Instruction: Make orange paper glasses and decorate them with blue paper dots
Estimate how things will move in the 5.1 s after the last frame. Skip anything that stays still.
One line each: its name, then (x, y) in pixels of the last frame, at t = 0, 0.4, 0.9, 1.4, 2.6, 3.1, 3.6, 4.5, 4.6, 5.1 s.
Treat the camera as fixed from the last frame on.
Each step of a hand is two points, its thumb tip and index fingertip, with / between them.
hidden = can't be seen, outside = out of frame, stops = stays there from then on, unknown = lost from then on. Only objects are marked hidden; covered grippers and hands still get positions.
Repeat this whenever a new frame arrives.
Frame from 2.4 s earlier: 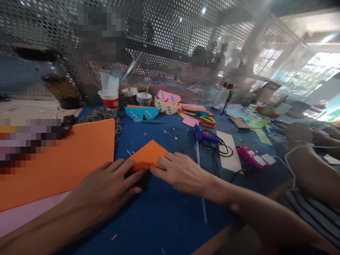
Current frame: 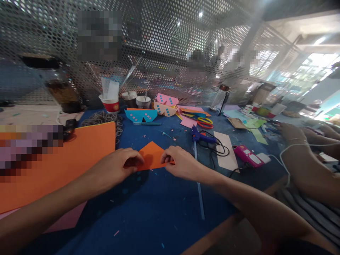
left hand: (134, 166)/(142, 165) (130, 167)/(137, 166) (132, 165)/(136, 166) (123, 169)/(133, 165) unknown
right hand: (170, 165)/(163, 164) (171, 164)/(164, 164) (183, 162)/(173, 162) (188, 162)/(173, 161) (188, 159)/(173, 161) (161, 169)/(161, 168) (158, 167)/(161, 167) (160, 162)/(161, 164) stops

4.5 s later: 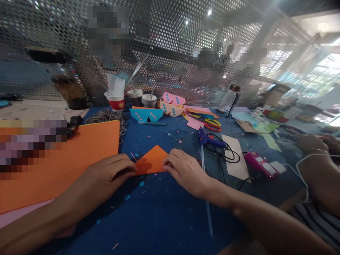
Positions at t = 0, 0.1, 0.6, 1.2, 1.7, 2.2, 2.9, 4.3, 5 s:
left hand: (134, 171)/(134, 174) (135, 170)/(135, 174) (131, 176)/(135, 178) (141, 185)/(143, 177) (141, 187)/(145, 180) (142, 187)/(148, 178) (140, 187)/(150, 176) (126, 188)/(131, 182) (118, 186)/(125, 179)
right hand: (165, 165)/(165, 167) (165, 165)/(165, 167) (165, 166)/(165, 168) (161, 167)/(161, 170) (156, 169)/(155, 168) (166, 169)/(161, 167) (177, 168)/(171, 166) (190, 167)/(180, 166) (191, 167)/(180, 166)

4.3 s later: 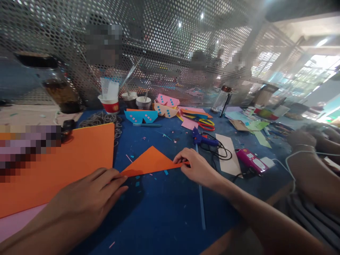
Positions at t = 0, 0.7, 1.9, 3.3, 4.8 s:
left hand: (122, 189)/(127, 183) (113, 188)/(121, 180) (100, 196)/(111, 184) (127, 172)/(127, 176) (128, 167)/(127, 171)
right hand: (186, 166)/(175, 165) (186, 166)/(176, 165) (185, 165)/(176, 166) (159, 166)/(161, 169) (166, 164)/(166, 165)

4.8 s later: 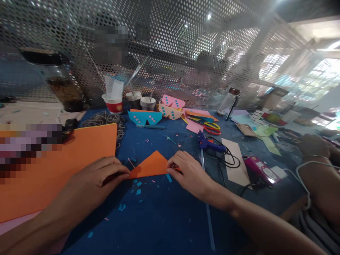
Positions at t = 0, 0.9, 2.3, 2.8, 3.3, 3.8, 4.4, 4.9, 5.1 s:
left hand: (130, 173)/(128, 176) (131, 178)/(129, 177) (129, 178)/(131, 179) (128, 179)/(131, 180) (124, 178)/(127, 178) (115, 172)/(124, 172) (118, 173)/(124, 170) stops
right hand: (170, 169)/(169, 170) (170, 169)/(168, 171) (167, 172)/(167, 174) (168, 170)/(167, 174) (167, 171)/(167, 176) (164, 178)/(165, 179) (165, 177)/(166, 177) stops

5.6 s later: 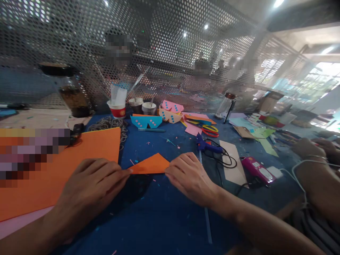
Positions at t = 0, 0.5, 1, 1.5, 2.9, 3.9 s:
folded orange paper: (156, 165) (155, 166) (152, 178) (146, 189) (150, 190) (151, 185)
left hand: (124, 173)/(129, 174) (124, 174)/(129, 176) (121, 171)/(128, 170) (131, 169)/(131, 161) (153, 174)/(159, 176) (149, 174)/(155, 179)
right hand: (167, 172)/(167, 175) (167, 173)/(167, 175) (173, 159)/(171, 161) (163, 174)/(157, 162) (159, 196)/(158, 195) (156, 195)/(159, 194)

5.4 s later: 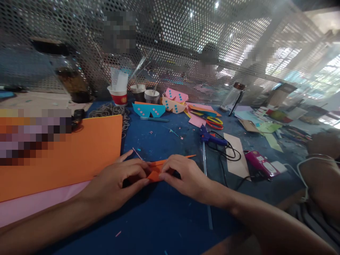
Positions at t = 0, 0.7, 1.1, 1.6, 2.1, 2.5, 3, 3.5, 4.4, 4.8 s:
left hand: (149, 180)/(145, 186) (149, 177)/(148, 176) (150, 178)/(149, 176) (143, 177)/(151, 183) (140, 186)/(153, 179) (141, 196)/(153, 180) stops

